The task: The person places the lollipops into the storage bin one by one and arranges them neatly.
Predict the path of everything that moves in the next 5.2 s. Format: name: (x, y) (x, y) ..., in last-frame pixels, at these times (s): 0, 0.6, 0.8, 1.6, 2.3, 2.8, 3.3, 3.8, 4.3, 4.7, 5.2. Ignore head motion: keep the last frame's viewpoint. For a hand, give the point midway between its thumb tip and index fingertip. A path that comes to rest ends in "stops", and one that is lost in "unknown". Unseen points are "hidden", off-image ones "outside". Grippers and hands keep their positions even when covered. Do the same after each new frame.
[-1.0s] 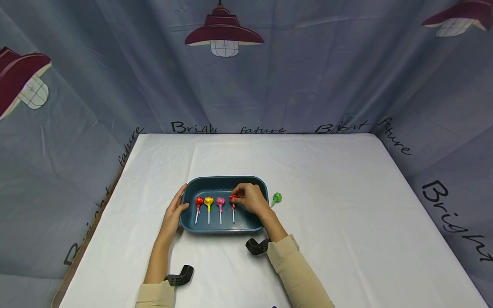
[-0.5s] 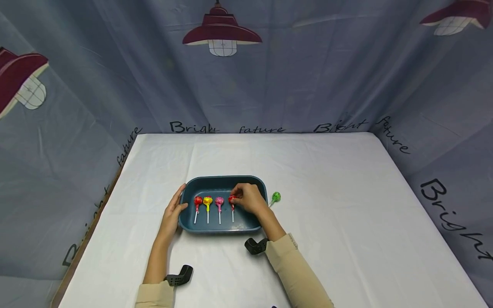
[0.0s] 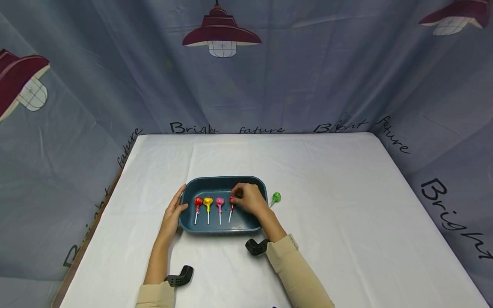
green lollipop: (275, 199) (275, 199) (275, 199) (275, 199) (275, 198) (276, 198) (276, 199) (277, 199) (283, 194) (273, 189) (251, 193)
right hand: (237, 197) (249, 182) (263, 178) (284, 192) (282, 195) (283, 195) (284, 196) (284, 196) (291, 192) (280, 185) (257, 189)

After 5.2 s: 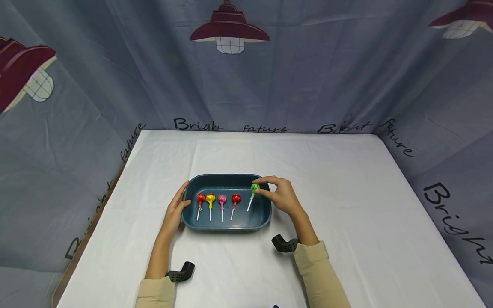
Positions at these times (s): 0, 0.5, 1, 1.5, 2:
green lollipop: (254, 191) (248, 198) (249, 200) (249, 201) (248, 204)
right hand: (261, 187) (253, 193) (253, 197) (253, 199) (252, 201)

